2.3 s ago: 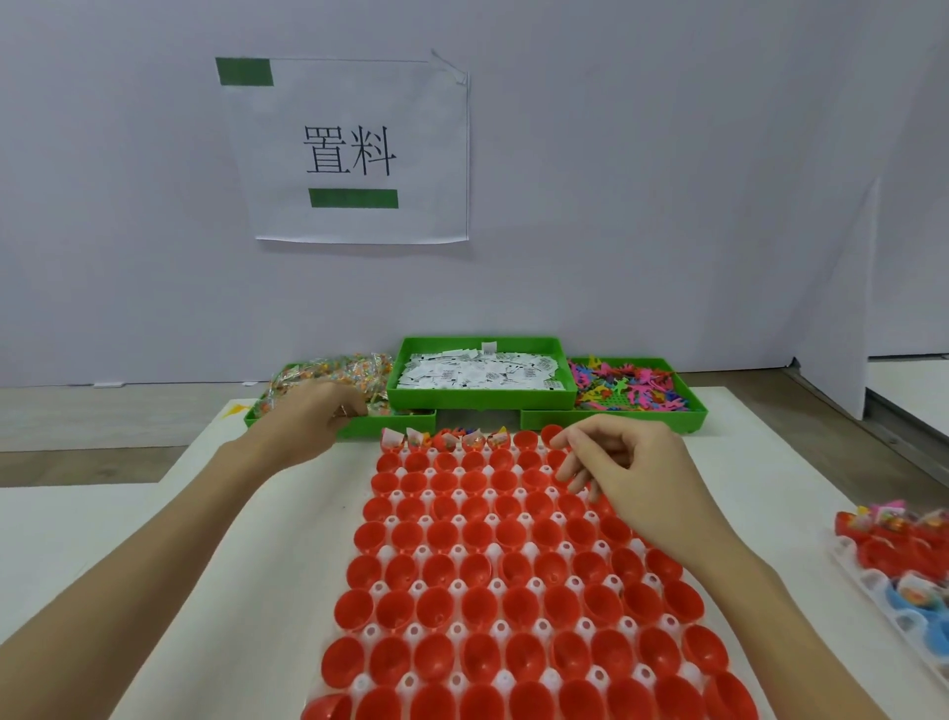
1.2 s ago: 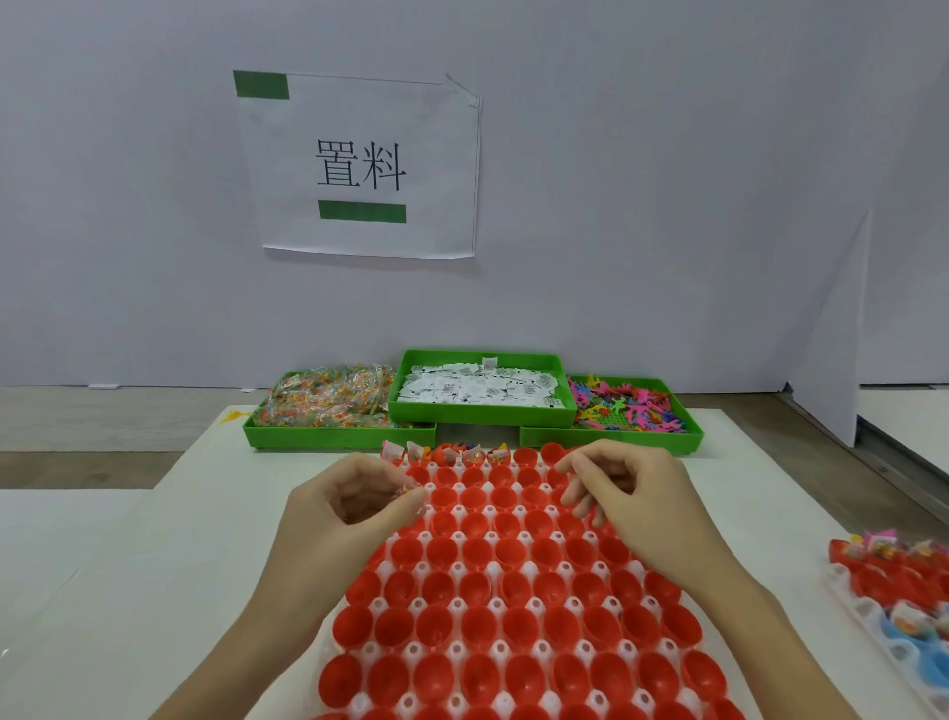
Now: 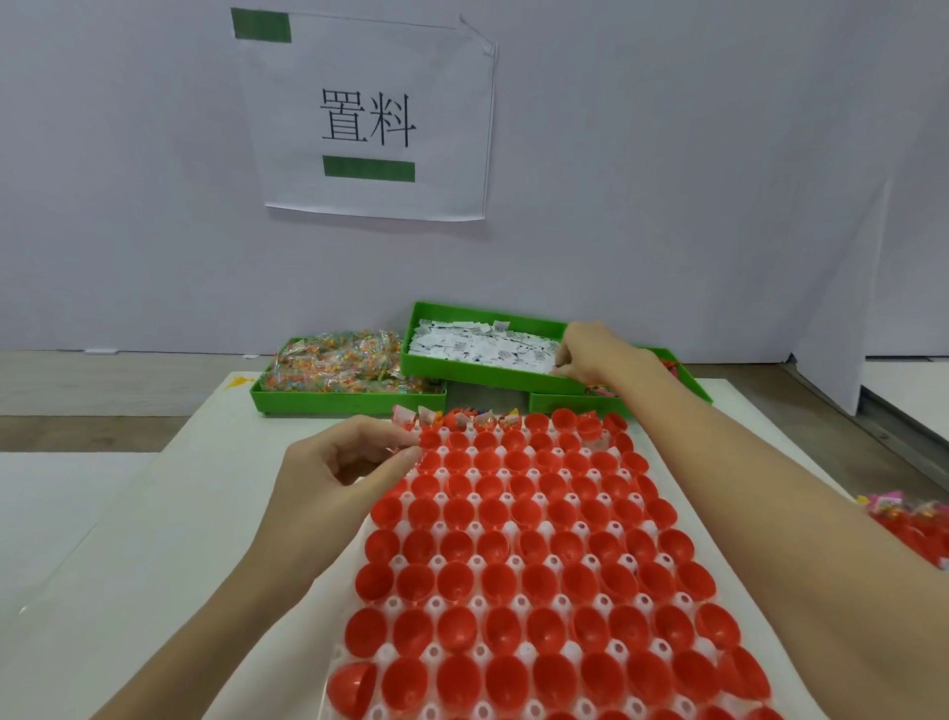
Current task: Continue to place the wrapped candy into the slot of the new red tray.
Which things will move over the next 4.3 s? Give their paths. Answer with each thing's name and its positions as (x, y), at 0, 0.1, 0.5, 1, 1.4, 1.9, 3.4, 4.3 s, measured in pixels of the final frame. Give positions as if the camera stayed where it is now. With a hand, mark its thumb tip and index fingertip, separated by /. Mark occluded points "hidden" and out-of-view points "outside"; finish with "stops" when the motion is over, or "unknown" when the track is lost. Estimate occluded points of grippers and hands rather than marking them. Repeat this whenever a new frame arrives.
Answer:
wrapped candy: (417, 450) (418, 449) (416, 449) (414, 450) (417, 451) (437, 460) (456, 489) (451, 481)
white paper slip: hidden hidden hidden (547, 343) (558, 345) (544, 387) (445, 487) (440, 478)
left hand: (416, 454)/(416, 446) (416, 455)/(418, 447) (415, 455)/(418, 447) (415, 455)/(418, 447) (416, 457)/(418, 449) (432, 463)/(439, 439) (459, 499)/(455, 480) (454, 490)/(451, 471)
right hand: (551, 370)/(573, 371) (553, 370)/(561, 371) (572, 354)/(572, 359) (538, 351)/(571, 360) (559, 337)/(553, 342) (537, 396)/(537, 388) (611, 388)/(616, 382) (613, 364)/(619, 363)

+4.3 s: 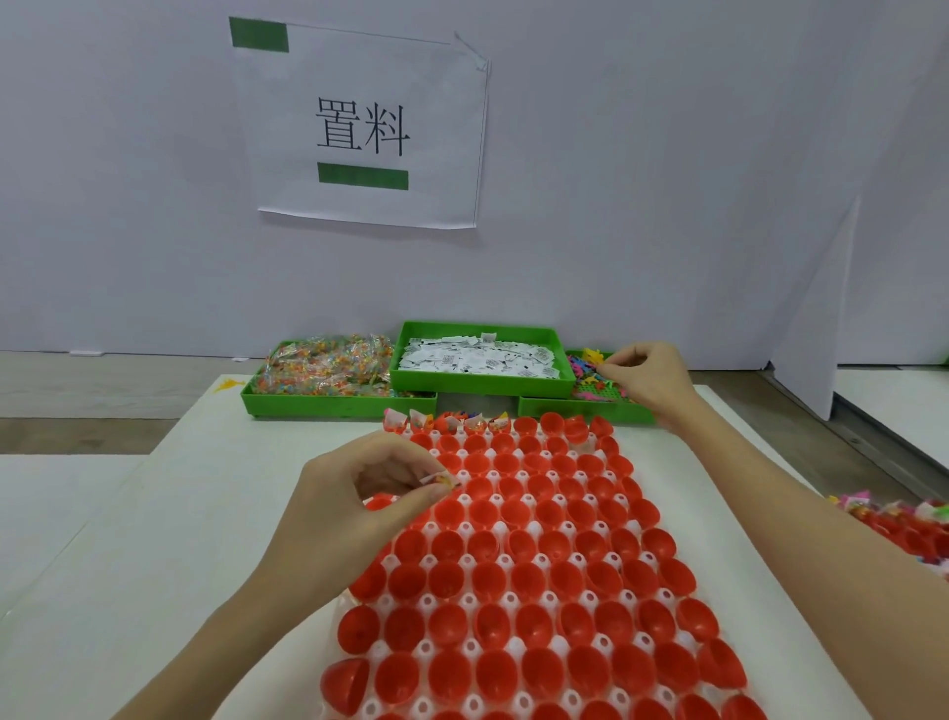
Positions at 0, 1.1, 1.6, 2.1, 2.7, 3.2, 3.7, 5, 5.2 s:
wrapped candy: (443, 481) (471, 493) (516, 478) (598, 407) (527, 412) (525, 421) stops
white paper slip: (433, 478) (464, 497) (523, 478) (602, 404) (525, 409) (524, 420) hidden hidden hidden
yellow plastic toy: (595, 359) (476, 490) (515, 470) hidden hidden hidden (518, 415) stops
left hand: (446, 490)/(443, 471) (468, 503)/(462, 483) (507, 482)/(510, 457) (554, 480)/(543, 449) (563, 493)/(540, 448) (565, 501)/(541, 446) (567, 502)/(543, 446) (563, 494)/(542, 446) (561, 486)/(542, 442)
right hand: (599, 370)/(605, 369) (478, 508)/(465, 487) (522, 490)/(515, 480) (597, 409)/(595, 395) (522, 412)/(528, 405) (520, 423)/(524, 415) (527, 416)/(529, 416) (577, 447)/(569, 424) (578, 423)/(568, 417)

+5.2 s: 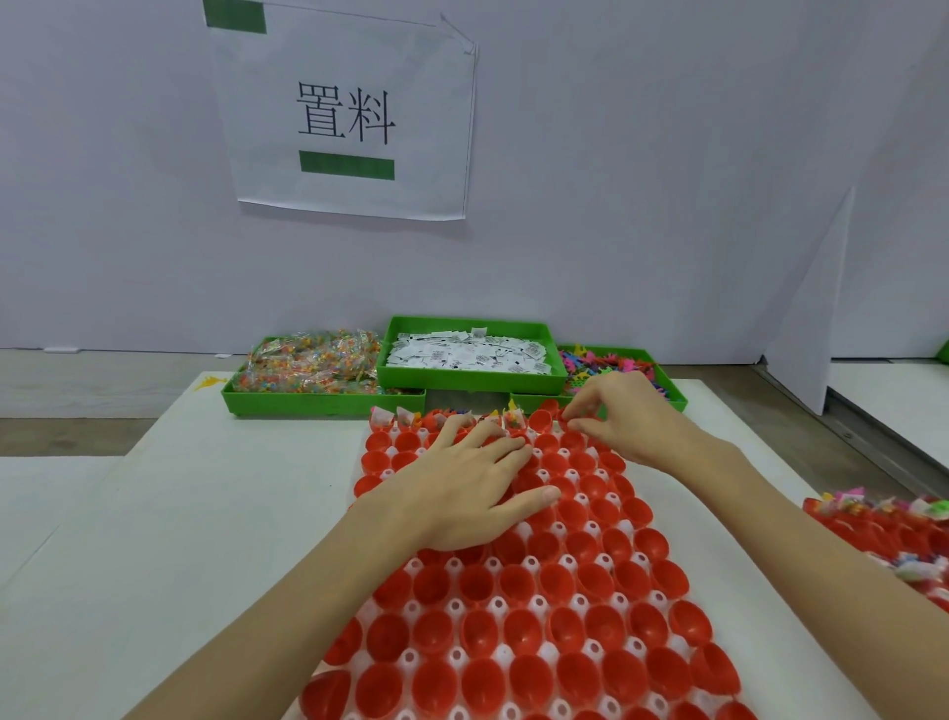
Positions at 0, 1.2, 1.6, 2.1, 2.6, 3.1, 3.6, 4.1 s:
red plastic half-egg shell: (549, 410) (597, 391) (669, 435) (709, 415) stops
red plastic half-egg shell: hidden (616, 390) (671, 408) (733, 428) stops
wrapped candy: hidden hidden hidden hidden (334, 339) (394, 444) (405, 454) (397, 452)
left hand: (551, 487)/(532, 440) (543, 470)/(538, 437) (470, 395)/(482, 386) (318, 398)/(333, 391) (331, 339)/(351, 306) (395, 460)/(404, 419) (400, 467)/(413, 446) (395, 461)/(407, 441)
right hand: (570, 420)/(560, 414) (606, 389)/(597, 380) (685, 426)/(670, 423) (675, 433)/(647, 430) (651, 433)/(622, 432) (626, 419)/(600, 411) (512, 359)/(519, 356) (530, 356)/(526, 356)

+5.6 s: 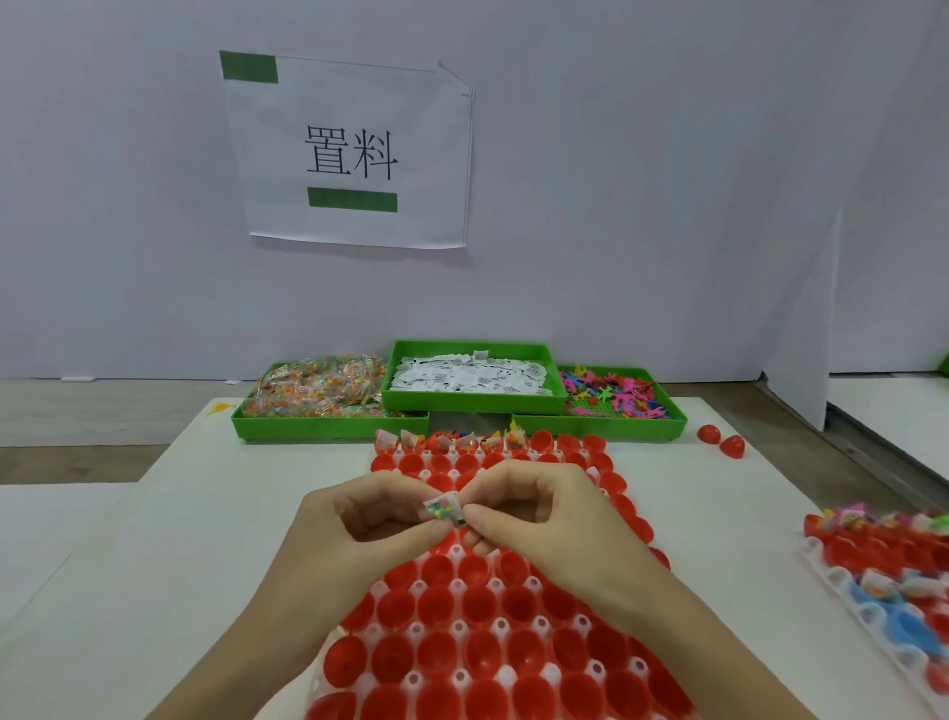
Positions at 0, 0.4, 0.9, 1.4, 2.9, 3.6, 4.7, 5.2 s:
wrapped candy: (439, 511) (423, 504) (425, 509) (433, 507) (588, 452) (586, 444) (537, 440) (543, 439)
white paper slip: (445, 506) (423, 496) (425, 502) (436, 500) (586, 448) (583, 442) hidden (541, 437)
pink plastic toy: hidden hidden (640, 402) (611, 392) (593, 436) hidden hidden hidden
left hand: (450, 530)/(447, 505) (434, 528)/(424, 487) (436, 530)/(425, 495) (438, 527)/(427, 485) (563, 500)/(553, 478) (587, 497)/(562, 453) (583, 509)/(558, 459) (584, 510)/(561, 460)
right hand: (473, 511)/(460, 505) (598, 397)/(578, 395) (637, 412)/(642, 409) (608, 384)/(609, 383) (595, 448)/(589, 435) (595, 439)/(591, 428) (532, 436)/(542, 429) (544, 435)/(540, 429)

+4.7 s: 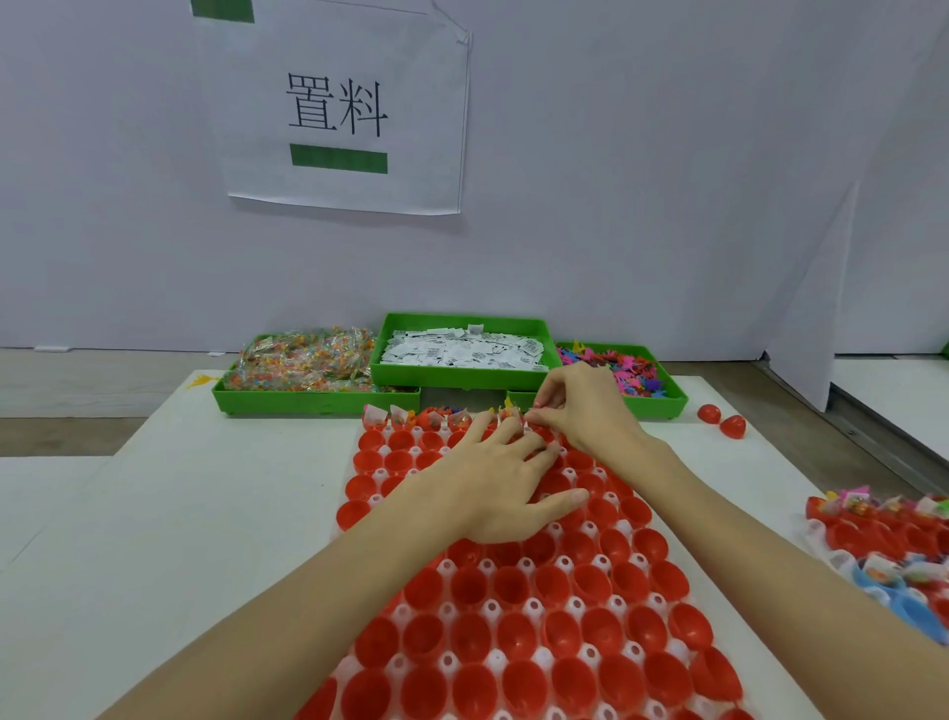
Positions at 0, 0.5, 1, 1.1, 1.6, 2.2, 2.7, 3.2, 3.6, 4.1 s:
wrapped candy: hidden hidden hidden hidden hidden hidden hidden (321, 372) (346, 390) (389, 462)
left hand: (578, 489)/(553, 438) (579, 490)/(556, 439) (579, 487)/(556, 435) (578, 489)/(558, 434) (579, 489)/(558, 438) (381, 377)/(394, 362) (311, 385)/(319, 381) (313, 375)/(320, 375) (354, 391)/(355, 378) (385, 460)/(378, 451)
right hand: (527, 414)/(538, 406) (539, 413)/(535, 407) (538, 417)/(541, 412) (543, 407)/(543, 407) (549, 398)/(541, 404) (595, 416)/(569, 415) (587, 423)/(562, 424) (589, 422)/(564, 425) (597, 419)/(572, 422) (544, 365)/(518, 357)

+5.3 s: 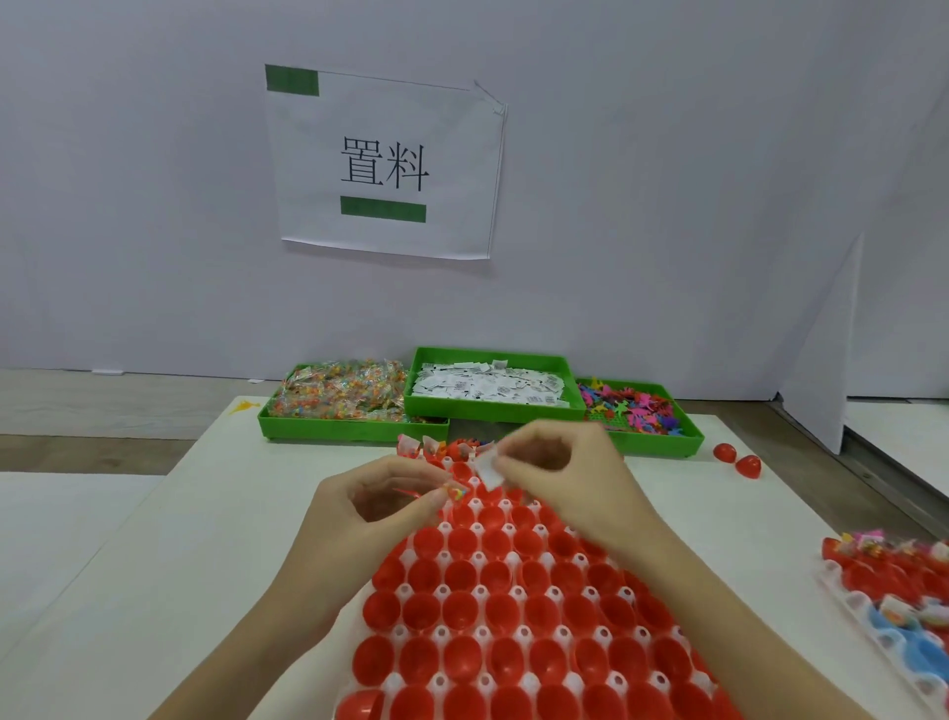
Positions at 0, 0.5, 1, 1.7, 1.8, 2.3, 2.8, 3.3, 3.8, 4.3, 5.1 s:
wrapped candy: (457, 490) (474, 535) (476, 532) (472, 525) (470, 524) (466, 521) (476, 533) (489, 551) (524, 536) (604, 431) (588, 457)
white paper slip: (488, 469) (471, 531) (479, 526) (474, 519) (472, 518) (469, 515) (479, 527) (489, 549) (523, 533) (601, 429) (585, 456)
small plastic toy: hidden hidden hidden hidden hidden (613, 419) (535, 460) (492, 541) (562, 472) (608, 425) hidden
left hand: (447, 496)/(450, 479) (478, 550)/(480, 534) (463, 532)/(476, 526) (457, 525)/(475, 518) (455, 525)/(470, 519) (454, 524)/(467, 517) (464, 533)/(480, 525) (495, 563)/(494, 551) (519, 542)/(524, 527) (623, 522)/(607, 469) (626, 531)/(599, 474)
right hand: (497, 462)/(493, 457) (480, 530)/(475, 529) (642, 407)/(625, 411) (616, 420)/(619, 422) (619, 420)/(620, 425) (608, 426)/(615, 425) (537, 468)/(535, 454) (494, 554)/(497, 540) (529, 546)/(528, 523) (599, 429)/(601, 424) (583, 457)/(580, 452)

